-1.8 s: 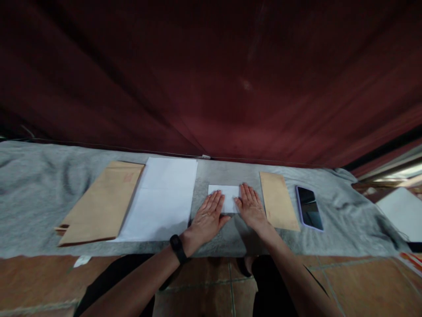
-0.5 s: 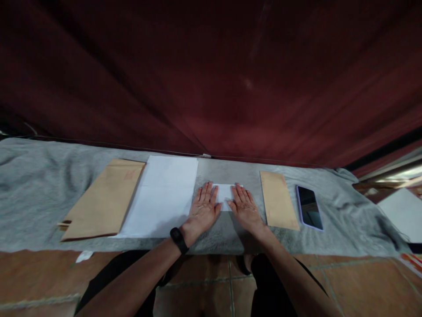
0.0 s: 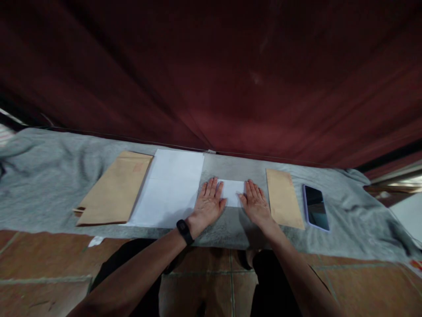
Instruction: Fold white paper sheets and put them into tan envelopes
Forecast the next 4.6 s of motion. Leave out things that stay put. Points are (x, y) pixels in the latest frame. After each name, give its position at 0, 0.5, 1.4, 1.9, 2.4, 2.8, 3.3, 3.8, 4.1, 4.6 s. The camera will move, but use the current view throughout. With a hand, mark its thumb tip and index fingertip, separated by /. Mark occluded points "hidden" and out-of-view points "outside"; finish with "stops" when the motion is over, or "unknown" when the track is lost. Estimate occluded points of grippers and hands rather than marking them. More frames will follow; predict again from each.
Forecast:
left hand: (224, 200)/(222, 184) (224, 200)/(223, 184) (225, 200)/(223, 184) (226, 200)/(227, 187) (229, 201)/(230, 187) (228, 194)/(223, 180) (224, 197)/(228, 183) (225, 197)/(223, 182) (223, 197)/(220, 181) (223, 196)/(220, 181)
right hand: (241, 196)/(246, 184) (234, 198)/(235, 183) (237, 197)/(241, 183) (238, 195)/(243, 182) (238, 194)/(243, 182) (243, 193)/(249, 181) (230, 199)/(231, 185) (240, 195)/(242, 183) (244, 194)/(247, 183) (240, 191)/(239, 179)

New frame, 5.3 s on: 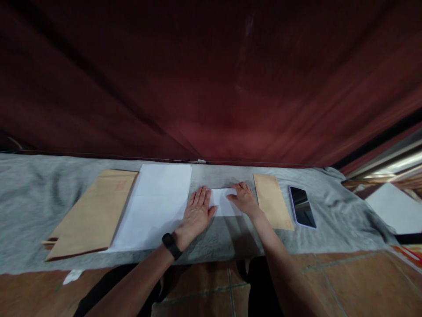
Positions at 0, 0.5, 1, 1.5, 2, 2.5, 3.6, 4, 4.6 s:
folded white paper: (223, 203) (222, 178) (219, 206) stops
left hand: (213, 207)/(209, 192) (207, 190)/(197, 169) (213, 217)/(220, 216) (212, 224)/(217, 206) (214, 226)/(218, 213) (205, 224)/(218, 211) (216, 215)/(213, 197) (213, 214)/(209, 196) (221, 225)/(218, 206)
right hand: (230, 196)/(231, 189) (237, 183)/(235, 182) (239, 216)/(232, 214) (214, 217)/(207, 204) (218, 215)/(216, 200) (228, 214)/(229, 199) (224, 216)/(225, 201) (230, 213)/(233, 199) (231, 213)/(234, 199)

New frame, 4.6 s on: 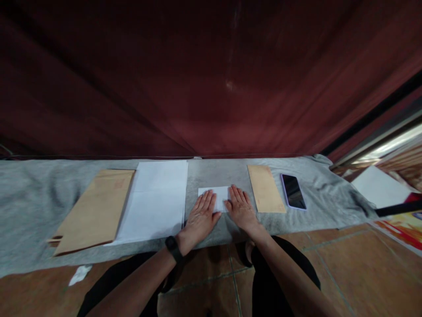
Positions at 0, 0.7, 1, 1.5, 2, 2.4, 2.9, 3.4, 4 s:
left hand: (219, 214)/(215, 196) (216, 212)/(213, 196) (217, 212)/(211, 196) (214, 212)/(214, 197) (213, 205)/(210, 189) (215, 210)/(212, 194) (217, 213)/(217, 199) (217, 213)/(214, 198) (212, 206)/(212, 191)
right hand: (227, 202)/(230, 189) (221, 207)/(219, 195) (226, 206)/(226, 192) (217, 208)/(215, 196) (222, 207)/(223, 192) (227, 213)/(228, 192) (226, 213)/(227, 192) (228, 209)/(228, 192) (218, 205)/(220, 190)

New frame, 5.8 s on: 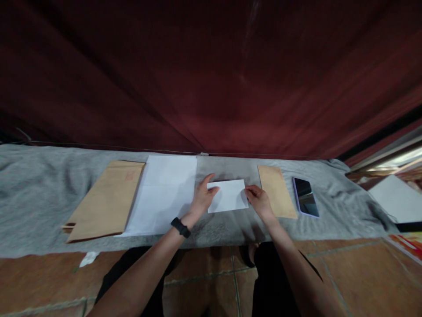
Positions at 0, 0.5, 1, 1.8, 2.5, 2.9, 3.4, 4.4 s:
left hand: (216, 188)/(215, 175) (213, 192)/(221, 182) (223, 205)/(225, 189) (219, 204)/(217, 187) (215, 207)/(212, 191) (217, 211)/(214, 194) (224, 225)/(211, 201) (218, 213)/(217, 196)
right hand: (245, 190)/(243, 192) (245, 193)/(242, 194) (222, 204)/(223, 188) (229, 204)/(233, 189) (225, 205)/(226, 188) (224, 206)/(224, 192) (233, 202)/(236, 188) (221, 207)/(218, 194)

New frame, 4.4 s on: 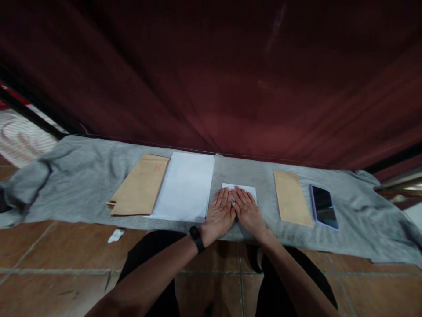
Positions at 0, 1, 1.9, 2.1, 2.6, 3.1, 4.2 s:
left hand: (231, 209)/(232, 194) (237, 203)/(231, 186) (237, 203)/(231, 186) (230, 202)/(230, 187) (234, 205)/(231, 190) (238, 218)/(233, 199) (234, 231)/(223, 206)
right hand: (235, 204)/(232, 191) (245, 202)/(248, 188) (249, 198)/(251, 185) (230, 204)/(231, 189) (236, 199)/(236, 188) (241, 199)/(243, 186) (235, 203)/(233, 189)

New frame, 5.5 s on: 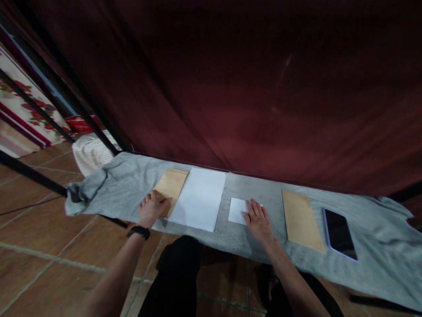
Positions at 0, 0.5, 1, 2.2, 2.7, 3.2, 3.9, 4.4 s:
folded white paper: (245, 212) (245, 212) (246, 211) (242, 203) (235, 201) stops
tan envelope: (166, 194) (163, 197) hidden (213, 180) (225, 182) (232, 183) (227, 185) (216, 203)
right hand: (245, 214)/(247, 203) (245, 214)/(248, 203) (245, 214)/(247, 203) (240, 211)/(239, 201) (242, 201)/(241, 201) (248, 200)/(248, 200) (243, 202)/(242, 201) (237, 210)/(234, 206)

